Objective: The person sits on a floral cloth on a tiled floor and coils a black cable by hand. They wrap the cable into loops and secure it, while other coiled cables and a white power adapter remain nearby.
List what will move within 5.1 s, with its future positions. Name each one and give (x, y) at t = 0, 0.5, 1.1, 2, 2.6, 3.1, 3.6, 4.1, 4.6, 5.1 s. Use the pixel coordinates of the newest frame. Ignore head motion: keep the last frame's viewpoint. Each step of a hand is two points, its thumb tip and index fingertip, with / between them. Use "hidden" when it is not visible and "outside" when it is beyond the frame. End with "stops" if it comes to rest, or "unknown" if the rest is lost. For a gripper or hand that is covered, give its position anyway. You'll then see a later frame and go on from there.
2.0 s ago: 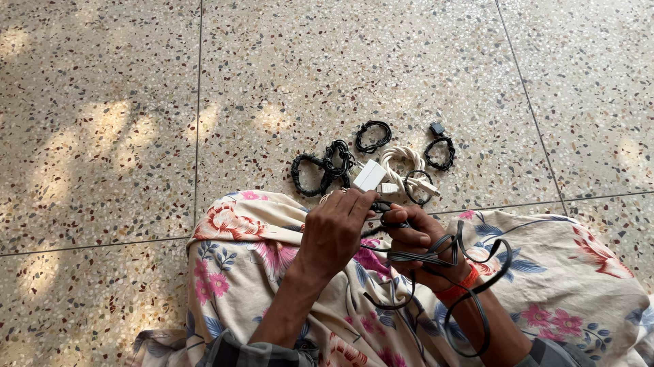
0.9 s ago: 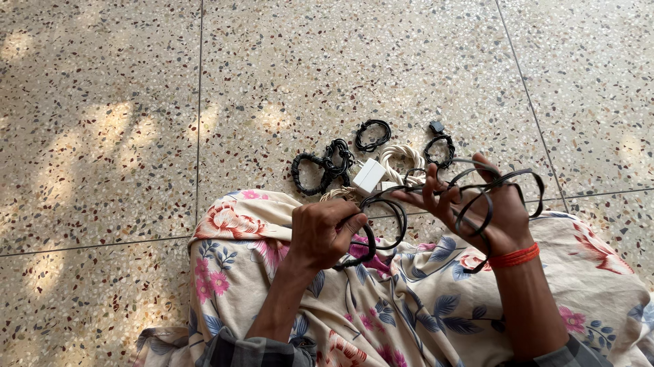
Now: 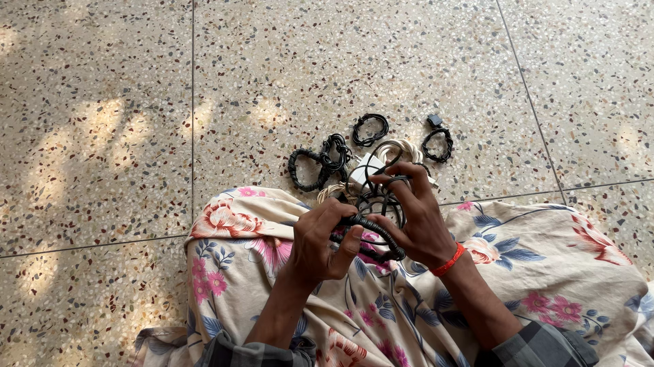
black cable: (376, 222) (385, 226) (388, 224) (379, 248) (371, 236) (367, 225) (357, 215) (377, 212) (371, 209) (366, 213)
left hand: (359, 226)/(352, 213) (389, 236)/(391, 202) (390, 234)/(385, 194) (374, 218)/(365, 208) (360, 194)/(360, 202) (339, 192)/(339, 201) (348, 190)/(342, 195) (335, 183)/(340, 190) (338, 184)/(341, 196) (346, 189)/(347, 208)
right hand: (367, 215)/(376, 180) (391, 196)/(394, 203) (388, 198)/(390, 203) (377, 229)/(369, 235) (381, 210)/(358, 207) (403, 180)/(397, 184) (351, 249)/(354, 197) (426, 191)/(420, 205) (442, 191)/(454, 159) (372, 202)/(383, 182)

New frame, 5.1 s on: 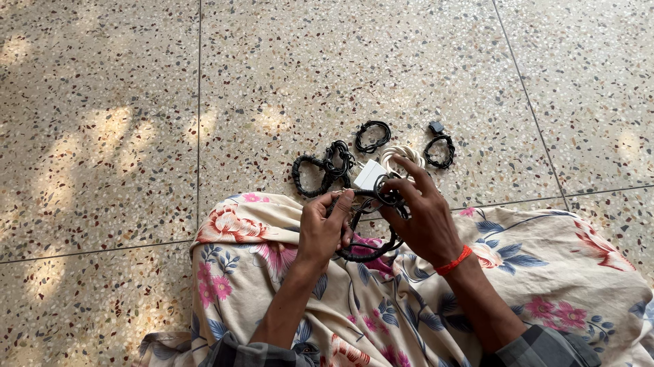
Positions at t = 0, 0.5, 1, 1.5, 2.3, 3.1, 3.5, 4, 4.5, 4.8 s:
black cable: (370, 216) (360, 212) (376, 230) (401, 230) (402, 230) (399, 224) (399, 220) (390, 221) (382, 242) (386, 233)
left hand: (350, 192)/(351, 211) (326, 182)/(335, 196) (337, 185)/(343, 190) (373, 204)/(371, 195) (397, 248)/(385, 245) (391, 230)/(372, 240) (393, 235)/(379, 236) (379, 234)/(370, 240) (364, 223)/(358, 236) (351, 209)/(354, 206)
right hand: (376, 205)/(387, 185) (382, 220)/(395, 215) (374, 258)/(381, 276) (429, 204)/(439, 218) (427, 182)/(424, 175) (424, 193)/(395, 187) (443, 183)/(424, 189) (409, 199)/(428, 165) (390, 205)/(383, 192) (422, 201)/(416, 213)

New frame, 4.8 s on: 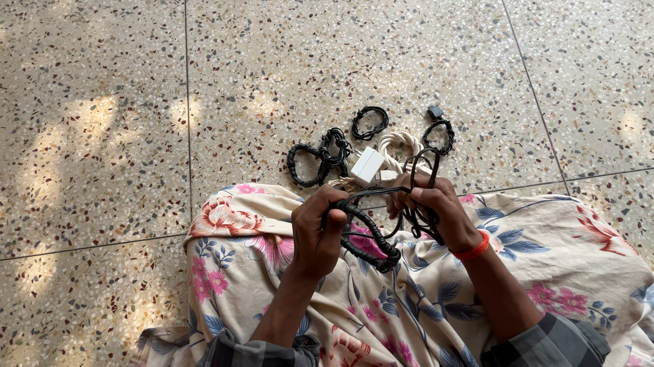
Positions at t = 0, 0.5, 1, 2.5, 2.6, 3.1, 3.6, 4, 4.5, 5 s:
black cable: (380, 228) (394, 225) (394, 230) (361, 215) (361, 214) (352, 206) (356, 214) (377, 205) (374, 207) (358, 208)
left hand: (343, 206)/(346, 202) (385, 234)/(376, 219) (384, 231)/(373, 219) (347, 182)/(338, 185) (344, 181)/(336, 183) (341, 181)/(331, 181) (340, 177)/(332, 179) (336, 182)/(335, 181) (352, 193)/(346, 179) (352, 195)/(347, 177)
right hand: (416, 195)/(411, 207) (399, 175)/(398, 181) (372, 203)/(382, 214) (367, 227)/(368, 191) (369, 213)/(379, 178) (348, 231)/(355, 182) (360, 237)/(358, 214) (427, 166)/(416, 178) (391, 198)/(409, 185) (361, 214)/(371, 192)

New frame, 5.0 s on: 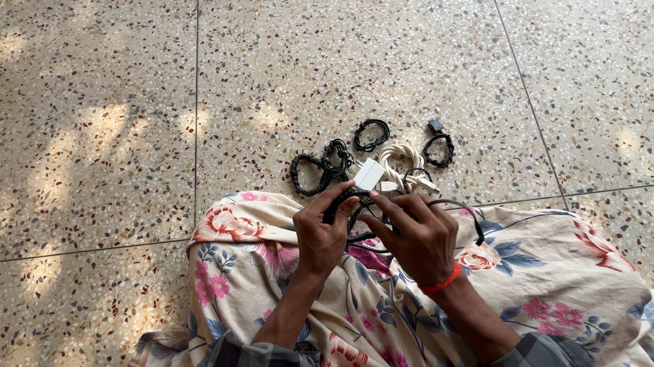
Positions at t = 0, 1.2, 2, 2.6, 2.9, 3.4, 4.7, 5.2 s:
black cable: (362, 212) (362, 211) (372, 221) (395, 232) (392, 238) (391, 250) (360, 224) (354, 222)
left hand: (356, 199)/(351, 181) (344, 198)/(348, 187) (333, 194)/(339, 202) (388, 219)/(380, 210) (389, 233)/(372, 225) (386, 259)/(376, 223) (350, 192)/(341, 192) (341, 190)/(332, 194)
right hand: (365, 218)/(375, 196) (352, 237)/(357, 231) (363, 238)/(372, 256) (412, 190)/(408, 199) (398, 196)/(396, 210) (378, 218)/(384, 232) (380, 221)/(361, 218) (357, 237)/(365, 227)

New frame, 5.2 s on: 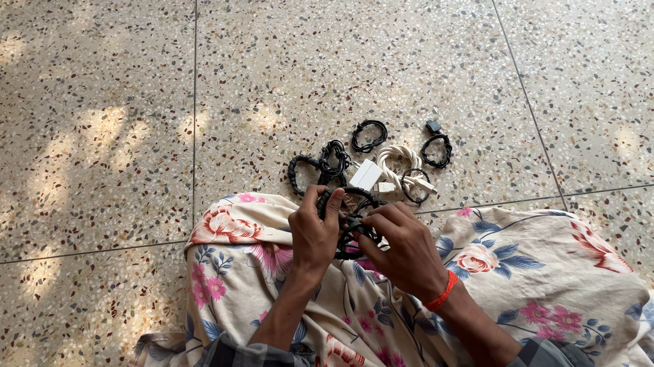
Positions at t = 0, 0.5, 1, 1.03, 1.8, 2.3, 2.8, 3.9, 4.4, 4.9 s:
black cable: (354, 222) (364, 216) (365, 221) (366, 224) (341, 196) (364, 209) (354, 212) (362, 205) (365, 207) (356, 212)
left hand: (340, 190)/(331, 195) (341, 186)/(341, 196) (333, 186)/(347, 194) (334, 187)/(347, 196) (313, 183)/(324, 184) (343, 193)/(346, 194) (328, 186)/(330, 195) (307, 176)/(317, 191) (319, 179)/(331, 193) (325, 184)/(344, 193)
right hand: (357, 238)/(365, 228) (390, 203)/(391, 208) (399, 208)/(389, 210) (399, 206)/(389, 209) (362, 240)/(365, 188) (389, 199)/(380, 205) (423, 180)/(453, 157) (421, 210)/(410, 205) (415, 194)/(412, 186) (360, 214)/(363, 189)

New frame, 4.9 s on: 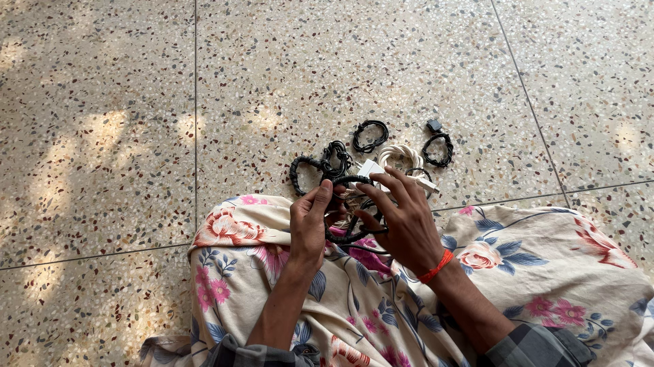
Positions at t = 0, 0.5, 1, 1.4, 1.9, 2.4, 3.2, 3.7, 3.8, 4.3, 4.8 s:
black cable: (356, 210) (364, 213) (404, 238) (402, 214) (397, 212) (389, 208) (376, 225) (364, 225) (363, 223) (354, 216) (382, 219)
left hand: (325, 183)/(344, 191) (344, 193)/(346, 183) (373, 215)/(377, 201) (395, 231)/(378, 224) (370, 215)/(360, 225) (366, 221)/(374, 196) (346, 196)/(355, 196) (343, 189)/(349, 198) (338, 189)/(347, 198) (348, 190)/(340, 190) (361, 197)/(348, 194)
right hand: (360, 213)/(362, 188) (367, 232)/(368, 245) (401, 196)/(400, 216) (409, 190)/(384, 181) (428, 166)/(385, 193) (467, 167)/(450, 153) (386, 204)/(384, 184) (390, 213)/(369, 193) (393, 202)/(368, 190) (354, 239)/(358, 202) (434, 185)/(419, 173)

